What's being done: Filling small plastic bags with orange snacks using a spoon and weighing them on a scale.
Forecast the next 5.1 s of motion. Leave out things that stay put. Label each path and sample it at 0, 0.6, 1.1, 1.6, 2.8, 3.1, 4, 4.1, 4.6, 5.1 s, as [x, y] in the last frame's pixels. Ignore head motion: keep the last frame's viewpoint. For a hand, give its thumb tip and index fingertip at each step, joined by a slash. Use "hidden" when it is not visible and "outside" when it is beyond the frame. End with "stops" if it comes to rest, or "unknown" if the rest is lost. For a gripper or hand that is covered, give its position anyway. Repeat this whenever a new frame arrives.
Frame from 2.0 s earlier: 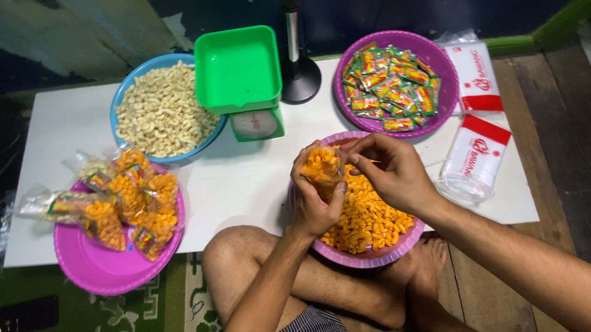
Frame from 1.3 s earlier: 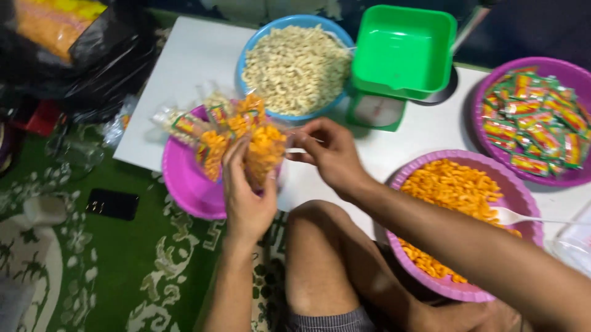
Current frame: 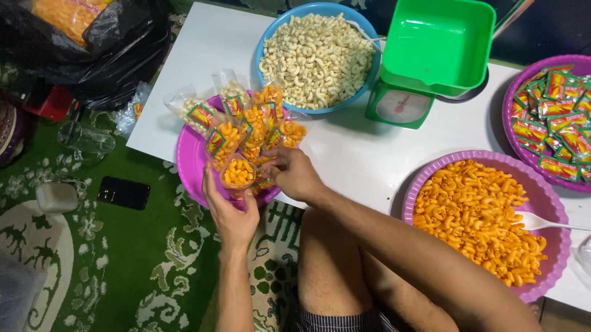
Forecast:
clear bag filled with orange snacks: [238, 174] [256, 178] stops
white plastic spoon: [547, 223] [547, 223] [561, 232] [570, 227] [577, 205] [536, 171] [518, 213] [497, 211] [435, 188] [443, 185]
left hand: [249, 190]/[210, 166] [449, 214]/[448, 208] [477, 203]/[470, 215] [436, 192]/[436, 175] [435, 183]/[438, 171] [434, 183]/[439, 172] [486, 221]/[482, 206] [524, 238]/[512, 230] [417, 209]/[425, 191] [436, 193]/[430, 189]
right hand: [272, 170]/[266, 155] [460, 219]/[468, 238] [579, 233]/[585, 218] outside outside [563, 183]/[553, 172] [544, 258]/[535, 244] [517, 251]/[508, 238] [583, 245]/outside [552, 247]/[557, 235]

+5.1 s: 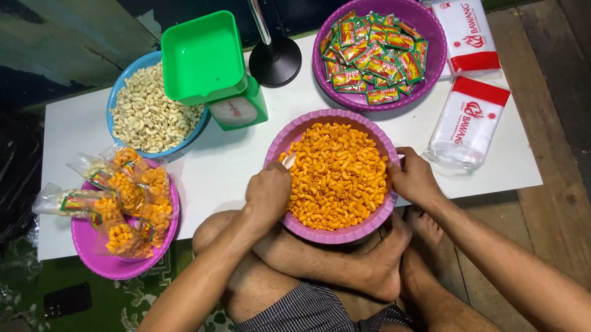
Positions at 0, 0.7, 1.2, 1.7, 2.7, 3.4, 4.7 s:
white plastic spoon: [287, 163] hidden hidden [279, 195] hidden hidden [342, 226]
left hand: [276, 175]/[273, 174] [274, 186]/[275, 188] [261, 200]/[261, 200] [263, 208]/[260, 205] [273, 202]/[276, 201] [298, 210]/[294, 212] [322, 231]/[317, 232]

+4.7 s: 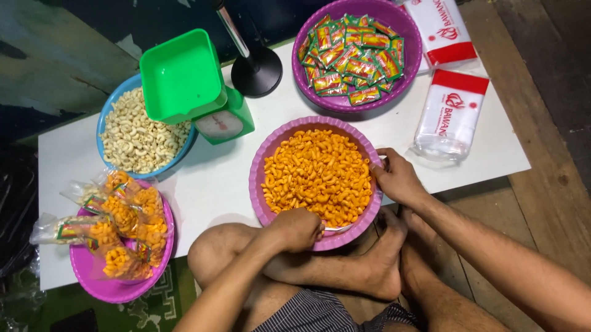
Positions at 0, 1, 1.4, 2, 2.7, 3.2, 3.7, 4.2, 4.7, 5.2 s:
white plastic spoon: [333, 229] [336, 194] [333, 180] [379, 153] hidden hidden [363, 140] [350, 152] [368, 151] [376, 161]
left hand: [314, 236]/[309, 237] [324, 207]/[324, 218] [328, 204]/[341, 208] [259, 169]/[249, 159] [266, 171]/[252, 162] [270, 172]/[255, 161] [274, 173]/[257, 162] [274, 175]/[259, 163] [276, 175]/[259, 162] [315, 177]/[315, 187]
right hand: [373, 169]/[374, 158] [394, 155]/[391, 163] [332, 199]/[332, 209] [379, 157]/[386, 158] [371, 180]/[380, 184] [380, 182]/[388, 181] [376, 150]/[381, 146] [357, 162]/[359, 162] [375, 164]/[380, 164] [401, 152]/[412, 162]

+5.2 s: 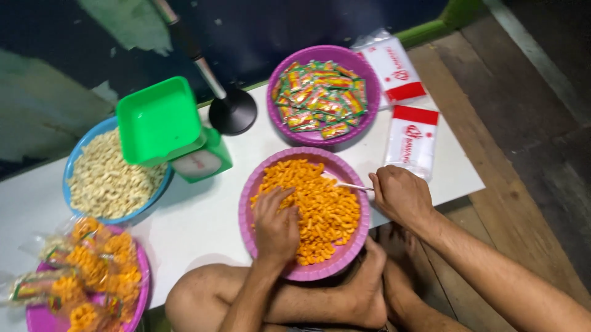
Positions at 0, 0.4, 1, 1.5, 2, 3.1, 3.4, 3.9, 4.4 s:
white plastic spoon: [352, 186] [359, 177] stops
left hand: [296, 205]/[296, 215] [389, 179]/[391, 165] [393, 161]/[397, 158] [394, 162]/[397, 161] [393, 167]/[396, 157] [392, 165]/[387, 163] [398, 165]/[394, 159] [402, 160]/[399, 157] [395, 165]/[399, 160]
right hand: [373, 177]/[384, 185] [409, 181]/[414, 174] [408, 172]/[411, 170] [410, 170]/[410, 162] [411, 173]/[416, 169] [405, 171]/[412, 169] [406, 169]/[411, 166] [412, 174]/[409, 171] [430, 163]/[428, 163]

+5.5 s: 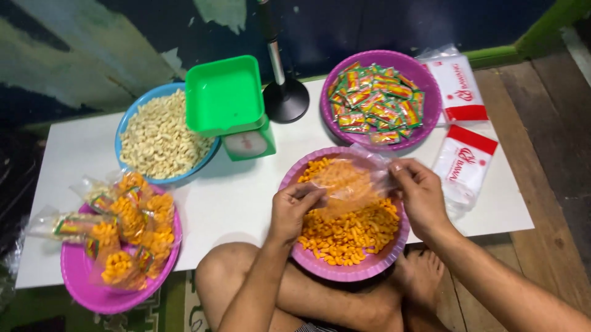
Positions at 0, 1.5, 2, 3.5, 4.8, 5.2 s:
small empty clear plastic bag: [351, 180] [332, 177] [328, 190] [340, 194] [341, 187] [337, 187]
left hand: [319, 193]/[317, 189] [319, 193]/[322, 202] [319, 190]/[313, 191] [349, 204]/[333, 190] [334, 199]/[338, 197] [330, 200]/[334, 201]
right hand: [396, 167]/[388, 170] [353, 193]/[350, 184] [349, 197]/[339, 186] [347, 197]/[351, 179] [351, 209]/[347, 195] [347, 201]/[347, 201]

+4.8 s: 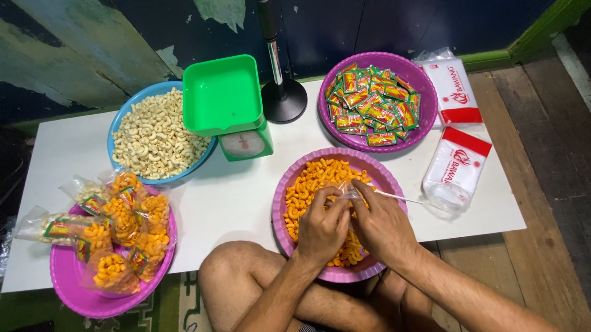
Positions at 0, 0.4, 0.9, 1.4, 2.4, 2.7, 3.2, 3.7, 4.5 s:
small empty clear plastic bag: [349, 192] [345, 192] [348, 196] [353, 198] [346, 201] [343, 197] [329, 186] [334, 192] [321, 188]
left hand: [343, 204]/[346, 202] [338, 205]/[342, 206] [330, 204]/[335, 202] [347, 213]/[336, 201] [331, 191]/[334, 179] [324, 186]/[315, 168] [302, 179]/[298, 169] [295, 177]/[315, 173] [296, 177]/[308, 171]
right hand: [359, 214]/[356, 201] [356, 206]/[356, 207] [365, 209]/[363, 196] [368, 197]/[370, 199] [367, 202]/[365, 191] [367, 198]/[368, 179] [345, 213]/[363, 197] [355, 205]/[356, 202] [408, 195]/[427, 191]

